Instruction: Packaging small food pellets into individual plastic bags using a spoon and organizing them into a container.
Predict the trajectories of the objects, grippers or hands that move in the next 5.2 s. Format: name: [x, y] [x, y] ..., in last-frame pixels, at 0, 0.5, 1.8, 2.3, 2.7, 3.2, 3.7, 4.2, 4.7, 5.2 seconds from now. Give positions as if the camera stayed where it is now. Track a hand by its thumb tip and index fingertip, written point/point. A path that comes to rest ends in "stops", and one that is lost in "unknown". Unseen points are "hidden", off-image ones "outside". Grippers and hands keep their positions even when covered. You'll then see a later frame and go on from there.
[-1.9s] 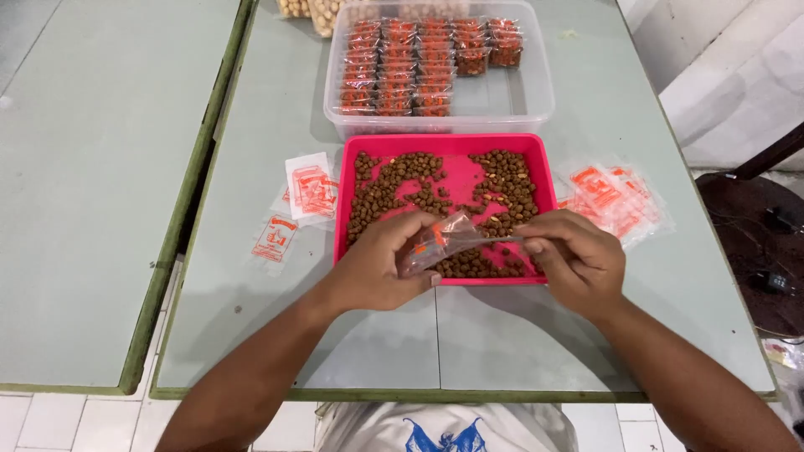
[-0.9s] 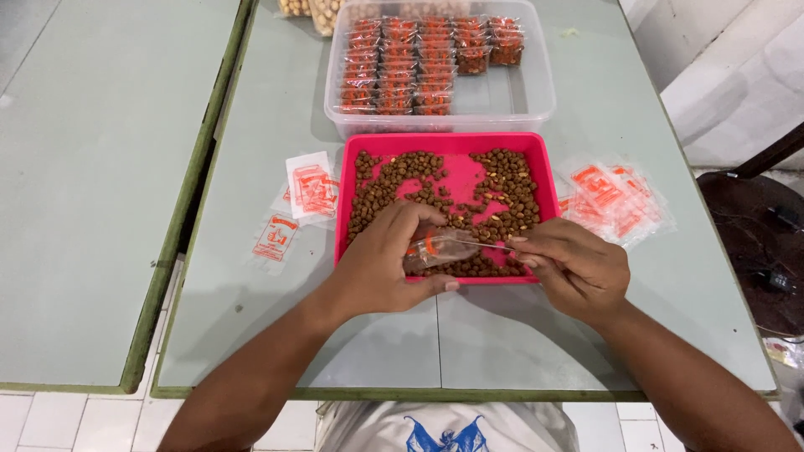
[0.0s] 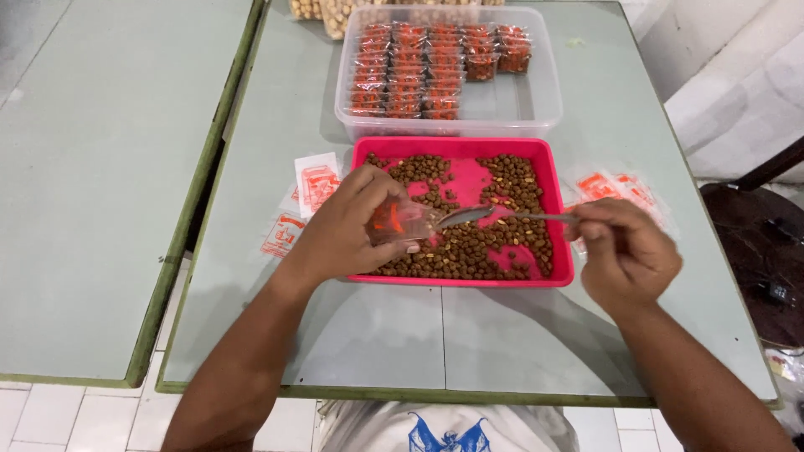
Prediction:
metal spoon: [518, 216] [495, 154] [472, 158] [476, 157] [465, 193] [469, 175] [464, 147] [438, 193] [468, 163] [481, 151]
small clear plastic bag with orange print: [402, 222] [371, 196] [400, 200] [418, 201] [428, 225] [416, 210] [368, 177] [369, 191] [381, 210] [403, 224]
left hand: [415, 247]/[401, 203] [382, 224]/[369, 183] [424, 244]/[391, 185] [427, 258]/[418, 197] [436, 262]/[435, 209] [434, 247]/[431, 217] [383, 193]/[381, 177] [344, 161]/[372, 191] [359, 167]/[391, 210] [380, 192]/[405, 227]
right hand: [589, 219]/[584, 212] [524, 140]/[523, 139] [514, 123]/[501, 140] [521, 129]/[510, 129] [493, 176]/[477, 182] [504, 163]/[491, 160] [492, 125]/[489, 125] [465, 168]/[460, 171] [510, 125]/[493, 128] [526, 101]/[509, 107]

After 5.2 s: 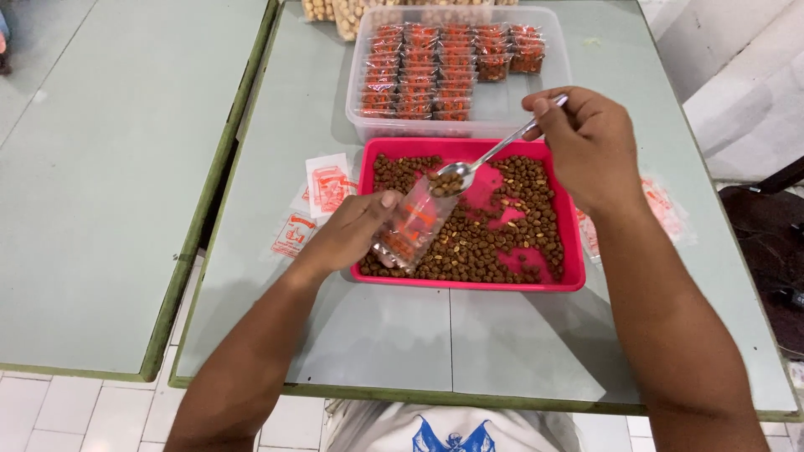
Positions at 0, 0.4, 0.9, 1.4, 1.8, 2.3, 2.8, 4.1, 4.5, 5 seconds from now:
metal spoon: [495, 151] [478, 158] [471, 187] [525, 134] [480, 155] [442, 205] [492, 151] [474, 196] [478, 200] [472, 213]
small clear plastic bag with orange print: [415, 223] [432, 213] [435, 219] [430, 202] [386, 177] [381, 178] [401, 213] [437, 221] [436, 224] [444, 228]
left hand: [393, 192]/[416, 226] [439, 252]/[437, 207] [446, 249]/[442, 191] [432, 236]/[428, 201] [404, 211]/[395, 171] [393, 195]/[393, 170] [396, 201]/[413, 209] [442, 255]/[433, 228] [436, 259]/[434, 213] [440, 261]/[441, 224]
right hand: [542, 100]/[524, 106] [519, 130]/[503, 127] [505, 176]/[488, 175] [604, 123]/[595, 106] [511, 118]/[507, 121] [468, 167]/[462, 175] [538, 111]/[521, 119] [512, 189]/[497, 188] [518, 189]/[502, 195] [502, 202]/[490, 199]

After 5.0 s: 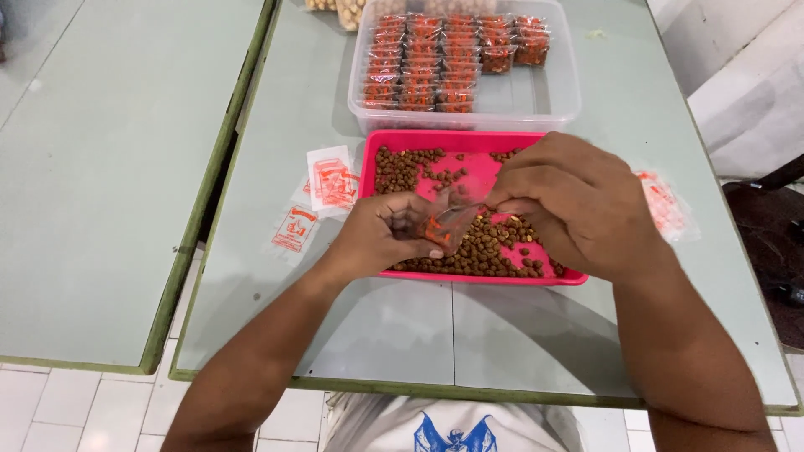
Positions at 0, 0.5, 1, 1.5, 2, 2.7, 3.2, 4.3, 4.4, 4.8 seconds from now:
metal spoon: [477, 206] [512, 144] [461, 156] [433, 188] [434, 198] [517, 129] [508, 141] [508, 145] stops
small clear plastic bag with orange print: [447, 222] [436, 207] [392, 166] [383, 163] [386, 169] [413, 201] [426, 209] [431, 209] stops
left hand: [442, 256]/[444, 218] [435, 237]/[433, 211] [399, 193]/[392, 169] [374, 164]/[387, 161] [371, 156]/[392, 167] [396, 191]/[407, 208] [407, 199]/[422, 211] [428, 242]/[427, 220] [431, 245]/[432, 218] [431, 246]/[435, 217]
right hand: [508, 195]/[497, 192] [595, 124]/[576, 119] [492, 125]/[491, 138] [468, 157]/[459, 159] [460, 166]/[457, 173] [578, 80]/[557, 91] [559, 91]/[541, 104] [567, 90]/[545, 106] [568, 92]/[544, 107] [561, 94]/[540, 112]

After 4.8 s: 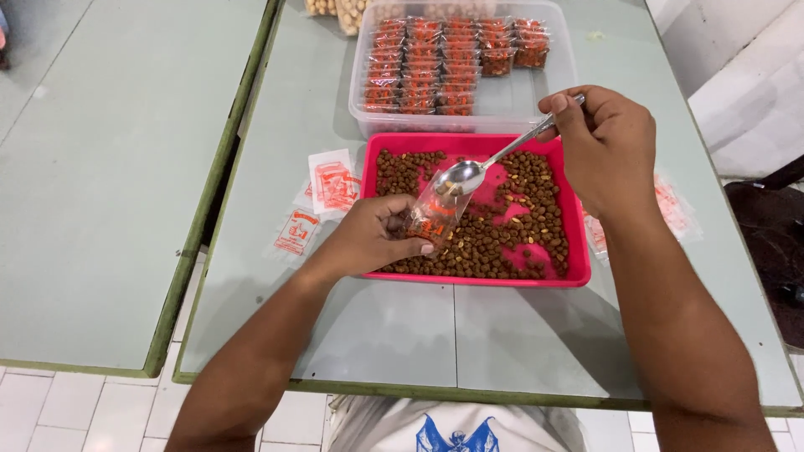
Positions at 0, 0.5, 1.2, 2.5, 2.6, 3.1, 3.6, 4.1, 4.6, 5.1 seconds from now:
metal spoon: [507, 149] [541, 121] [537, 160] [546, 162] stops
small clear plastic bag with orange print: [435, 215] [423, 197] [421, 190] [453, 218] [454, 222] [451, 238] [456, 230] [457, 235] [465, 225] [464, 227]
left hand: [433, 249]/[437, 220] [424, 223]/[424, 198] [427, 218]/[426, 187] [457, 249]/[451, 243] [461, 253]/[457, 242] [465, 256]/[464, 227] [469, 256]/[464, 220] [468, 247]/[467, 223] [459, 233]/[457, 238] [446, 225]/[441, 220]
right hand: [562, 96]/[540, 114] [605, 83]/[584, 95] [600, 162]/[580, 165] [475, 251]/[478, 221] [475, 247]/[477, 224] [465, 256]/[471, 227] [467, 252]/[476, 235] [467, 253]/[472, 233] [486, 236]/[482, 235] [483, 234]/[480, 220]

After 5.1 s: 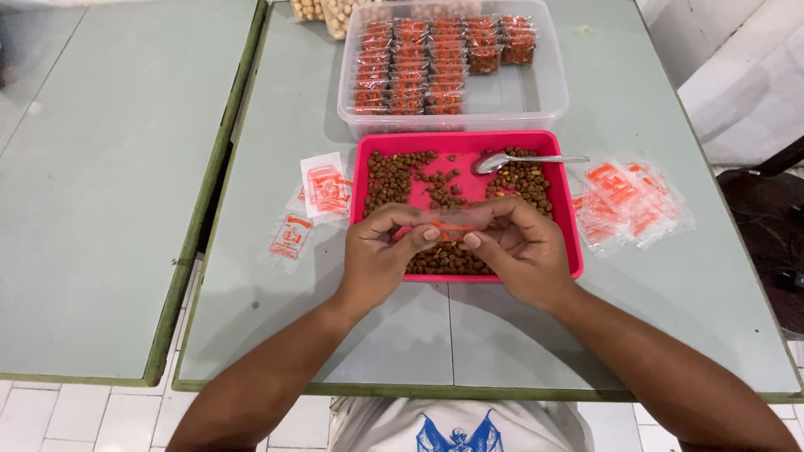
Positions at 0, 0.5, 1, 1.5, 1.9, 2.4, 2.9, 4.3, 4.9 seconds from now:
small clear plastic bag with orange print: [451, 227] [451, 216] [446, 224] [446, 228] [445, 226] [453, 228] [460, 236] [412, 210] [391, 188]
left hand: [433, 225]/[429, 221] [430, 223]/[423, 238] [428, 232]/[414, 249] [452, 263]/[417, 206] [444, 234]/[433, 214] [458, 258]/[448, 223] [452, 264]/[451, 246] [432, 248]/[421, 222] [408, 220]/[405, 182]
right hand: [470, 234]/[466, 220] [472, 226]/[475, 236] [470, 232]/[471, 235] [471, 233]/[478, 237] [463, 237]/[474, 236] [484, 226]/[490, 214] [479, 247]/[499, 192] [569, 165]/[567, 164] [553, 160]/[559, 147]

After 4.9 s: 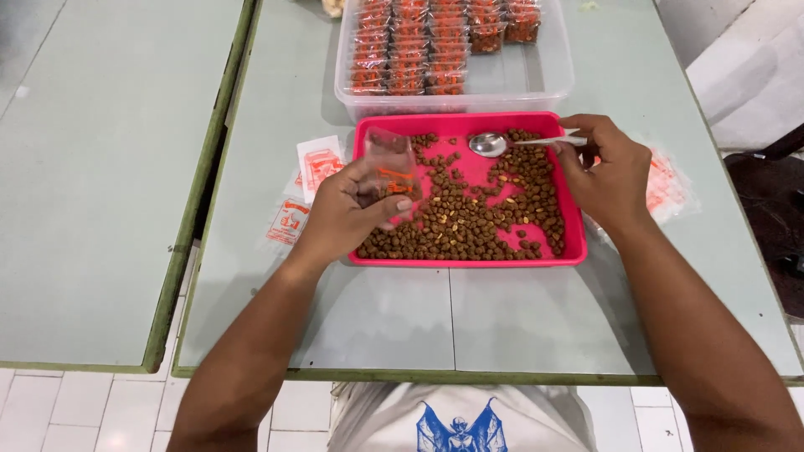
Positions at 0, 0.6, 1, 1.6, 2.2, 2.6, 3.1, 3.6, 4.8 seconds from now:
metal spoon: [526, 142] [506, 170] [529, 158] [521, 135] [509, 143] [509, 143] [538, 125] [530, 124] [530, 137]
small clear plastic bag with orange print: [392, 168] [397, 175] [407, 192] [423, 211] [431, 211] [432, 210] [430, 203] [418, 195] [439, 213]
left hand: [410, 202]/[406, 162] [403, 186]/[406, 180] [400, 190]/[415, 185] [416, 203]/[429, 214] [419, 203]/[434, 216] [419, 205]/[436, 215] [432, 231]/[436, 208] [429, 235]/[424, 198] [448, 243]/[444, 204]
right hand: [559, 140]/[565, 125] [543, 154]/[539, 138] [573, 139]/[568, 124] [583, 91]/[573, 72] [558, 101]/[551, 79] [560, 101]/[551, 82] [596, 93]/[584, 83] [579, 116]/[573, 115] [447, 243]/[456, 215]

